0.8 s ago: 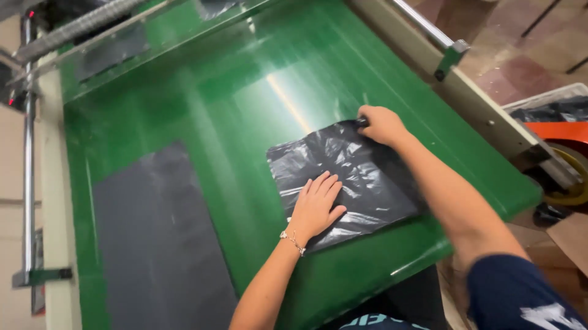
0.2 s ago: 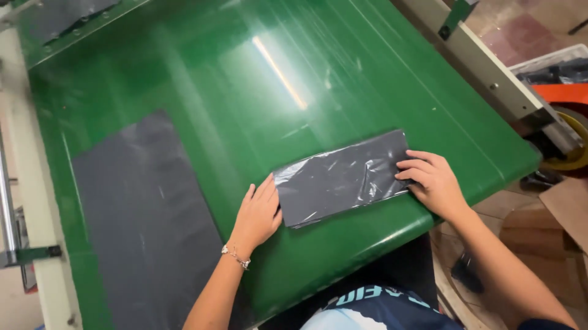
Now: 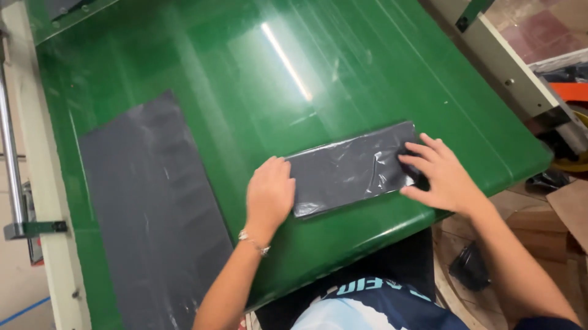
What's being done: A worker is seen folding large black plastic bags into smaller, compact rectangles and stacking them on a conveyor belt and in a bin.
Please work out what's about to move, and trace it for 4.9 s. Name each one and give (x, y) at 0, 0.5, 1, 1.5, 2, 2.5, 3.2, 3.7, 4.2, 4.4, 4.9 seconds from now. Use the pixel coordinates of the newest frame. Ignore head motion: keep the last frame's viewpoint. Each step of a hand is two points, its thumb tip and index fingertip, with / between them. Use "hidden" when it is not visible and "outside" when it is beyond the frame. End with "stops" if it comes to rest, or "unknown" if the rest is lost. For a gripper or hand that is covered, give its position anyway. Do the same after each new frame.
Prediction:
black plastic bag: (351, 170) (352, 171) (367, 181) (379, 166) (374, 163) stops
black plastic bag: (154, 215) (154, 215) (154, 215) (154, 215) (154, 215) (153, 217) (192, 232) (212, 195) (218, 189) (218, 187) (213, 208)
left hand: (296, 180)/(292, 163) (323, 199)/(301, 162) (352, 214)/(342, 213) (349, 159)/(338, 158) (252, 324)/(222, 283) (208, 329)/(177, 308) outside (102, 226)/(102, 225) (110, 206)/(106, 204) (108, 207)/(90, 205) (174, 238)/(165, 224)
right hand: (398, 190)/(399, 161) (381, 168)/(397, 132) (345, 230)/(337, 214) (397, 188)/(389, 188) (288, 301)/(253, 277) (213, 277)/(204, 286) (268, 272)/(257, 271) (214, 160)/(211, 160) (199, 139)/(204, 121) (194, 142)/(191, 118) (206, 181)/(197, 183)

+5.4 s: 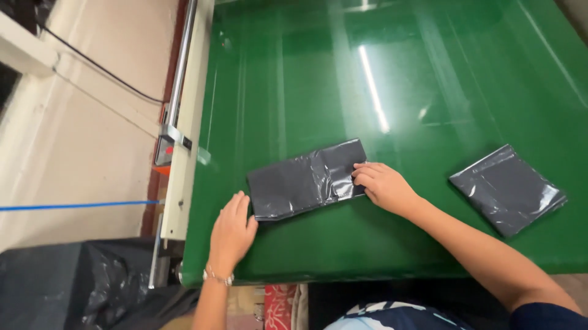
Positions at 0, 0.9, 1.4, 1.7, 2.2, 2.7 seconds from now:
black plastic bag: (308, 181) (337, 193) (370, 195) (480, 191) (487, 190) (484, 185)
left hand: (255, 217)/(249, 196) (311, 181)/(313, 192) (372, 189)/(366, 181) (487, 170)/(469, 160) (504, 168)/(482, 152) (509, 165)/(487, 148)
right hand: (368, 186)/(359, 184) (361, 210)/(354, 207) (404, 211)/(413, 196) (533, 201)/(573, 180) (546, 197)/(568, 179) (544, 195)/(564, 177)

